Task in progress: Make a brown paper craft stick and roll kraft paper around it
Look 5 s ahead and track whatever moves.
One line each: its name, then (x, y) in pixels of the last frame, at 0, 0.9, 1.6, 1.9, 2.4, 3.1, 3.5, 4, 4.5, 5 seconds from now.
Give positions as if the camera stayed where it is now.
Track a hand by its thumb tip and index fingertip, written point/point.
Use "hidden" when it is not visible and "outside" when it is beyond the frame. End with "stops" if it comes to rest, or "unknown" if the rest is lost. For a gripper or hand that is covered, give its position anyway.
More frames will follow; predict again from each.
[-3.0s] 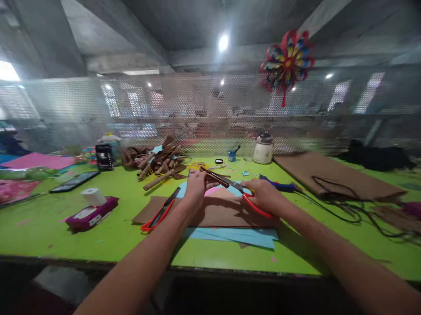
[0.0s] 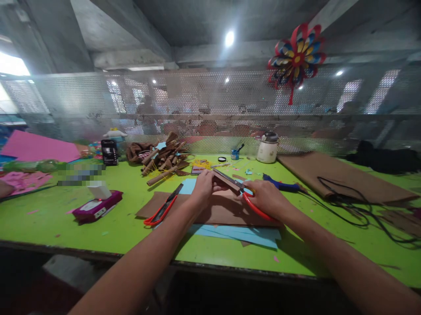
scissors with red and yellow handles: (243, 190) (271, 195) stops
folded brown paper strip: (226, 181) (233, 184) (232, 178) (230, 177) (232, 176) (216, 185) (228, 174) (225, 177) (226, 178) (234, 180)
left hand: (217, 173)/(217, 175) (239, 184)/(237, 183) (235, 175)/(235, 179) (231, 172)/(230, 172) (234, 174)/(236, 177) unknown
right hand: (239, 196)/(242, 188) (245, 191)/(236, 181) (234, 190)/(237, 198) (234, 191)/(235, 195) (236, 189)/(237, 195) (232, 199)/(231, 204) (238, 191)/(233, 190) (234, 194)/(232, 197) (235, 195)/(233, 198) (236, 190)/(236, 198)

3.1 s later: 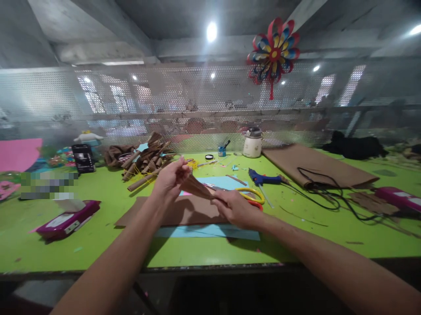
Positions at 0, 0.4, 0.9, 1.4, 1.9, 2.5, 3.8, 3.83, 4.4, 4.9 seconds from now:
folded brown paper strip: (198, 186) (209, 174) (206, 177) (207, 178) (215, 180) (210, 183) (220, 186) (220, 187) (220, 193) (215, 185)
right hand: (215, 198)/(214, 204) (220, 190)/(216, 189) (217, 194)/(215, 197) (217, 195)/(216, 198) (218, 190)/(219, 198) (216, 194)/(216, 199) (224, 187)/(217, 182) (224, 188)/(218, 184) (227, 178)/(228, 183) (228, 174)/(228, 185)

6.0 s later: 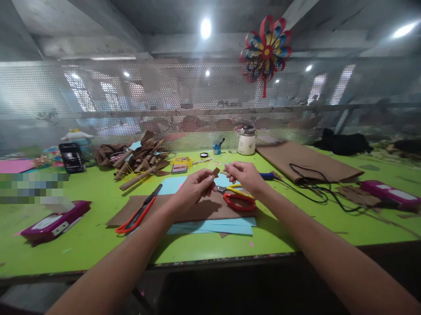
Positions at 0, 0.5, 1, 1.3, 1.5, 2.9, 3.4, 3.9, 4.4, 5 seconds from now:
scissors with red and yellow handles: (226, 192) (223, 191) (229, 169) (225, 172) (226, 173) (241, 163) (226, 169) (223, 177) (221, 177) (224, 174)
folded brown paper strip: (210, 179) (205, 172) (191, 169) (190, 172) (193, 170) (196, 166) (190, 165) stops
left hand: (216, 177)/(217, 179) (210, 173)/(212, 171) (194, 164)/(201, 166) (195, 164)/(201, 171) (199, 166)/(202, 174) (203, 168)/(204, 164) (201, 166)/(199, 161) (196, 163)/(198, 160) (193, 160)/(198, 163) (198, 163)/(199, 162)
right hand: (224, 170)/(225, 177) (232, 197)/(224, 187) (232, 184)/(223, 168) (227, 188)/(222, 173) (225, 191)/(221, 175) (238, 171)/(233, 162) (220, 179)/(220, 171) (215, 186)/(217, 178) (215, 186)/(217, 179) (216, 185)/(220, 174)

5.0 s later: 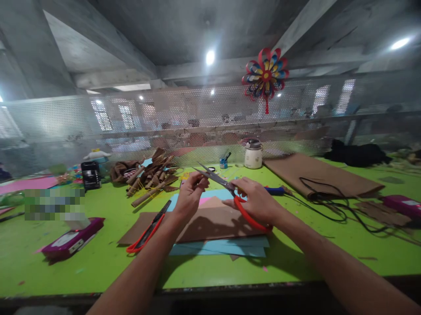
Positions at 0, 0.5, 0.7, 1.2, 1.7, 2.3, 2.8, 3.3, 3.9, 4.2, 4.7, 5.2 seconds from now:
scissors with red and yellow handles: (234, 190) (238, 189) (238, 190) (246, 181) (244, 185) (237, 203) stops
folded brown paper strip: (198, 181) (199, 182) (200, 182) (205, 183) (205, 184) (203, 195) (210, 195) (215, 197) (218, 201) (217, 195) (209, 194) (221, 200)
left hand: (208, 179)/(209, 178) (210, 181)/(211, 182) (211, 181)/(211, 186) (211, 180)/(212, 178) (211, 181)/(213, 180) (212, 182)/(214, 182) (215, 184)/(219, 183) (219, 187)/(224, 185) (223, 190)/(228, 197) (224, 192)/(228, 197) (215, 188)/(219, 194) (231, 202)/(230, 207)
right hand: (226, 201)/(229, 189) (231, 201)/(231, 186) (232, 201)/(232, 188) (238, 186)/(241, 183) (235, 194)/(237, 182) (239, 206)/(238, 196) (215, 216)/(218, 214) (214, 216)/(217, 220) (217, 224)/(213, 221) (220, 217)/(214, 216) (220, 207)/(225, 217) (226, 193)/(227, 182)

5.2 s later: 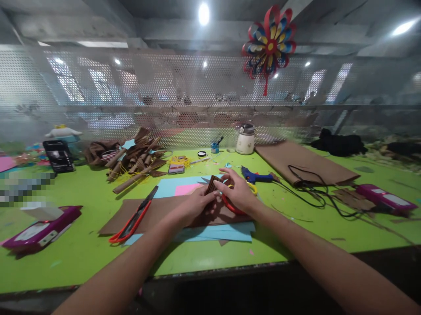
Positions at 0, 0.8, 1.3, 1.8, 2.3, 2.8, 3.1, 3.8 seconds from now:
folded brown paper strip: (211, 190) (214, 196) (211, 193) (205, 191) (199, 190) stops
left hand: (221, 192)/(219, 196) (222, 191)/(220, 202) (216, 190)/(216, 201) (208, 185)/(210, 196) (202, 179)/(206, 192) (202, 181)/(208, 187) stops
right hand: (216, 183)/(218, 171) (222, 187)/(219, 184) (216, 186)/(215, 183) (210, 180)/(205, 178) (203, 177)/(202, 176) (199, 165)/(201, 161) (200, 166)/(201, 161) (201, 160)/(202, 157)

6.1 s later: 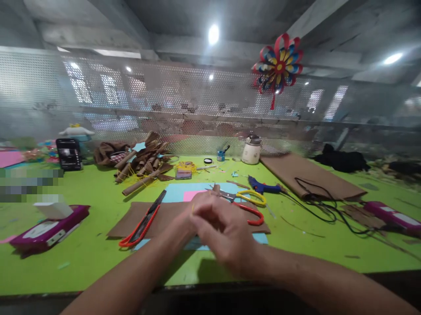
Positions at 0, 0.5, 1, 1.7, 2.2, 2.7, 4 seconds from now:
folded brown paper strip: hidden (214, 212) (216, 206) (210, 199) (205, 194) (205, 192) (190, 186)
yellow string: (195, 207) (222, 164) (211, 224) (208, 231) (204, 223) (204, 223) (198, 220)
right hand: (191, 223)/(192, 224) (228, 133)/(228, 138) (172, 268)/(171, 267) (207, 278)/(217, 277) (211, 188)/(207, 188) (210, 173)/(203, 177) (210, 191)/(203, 193)

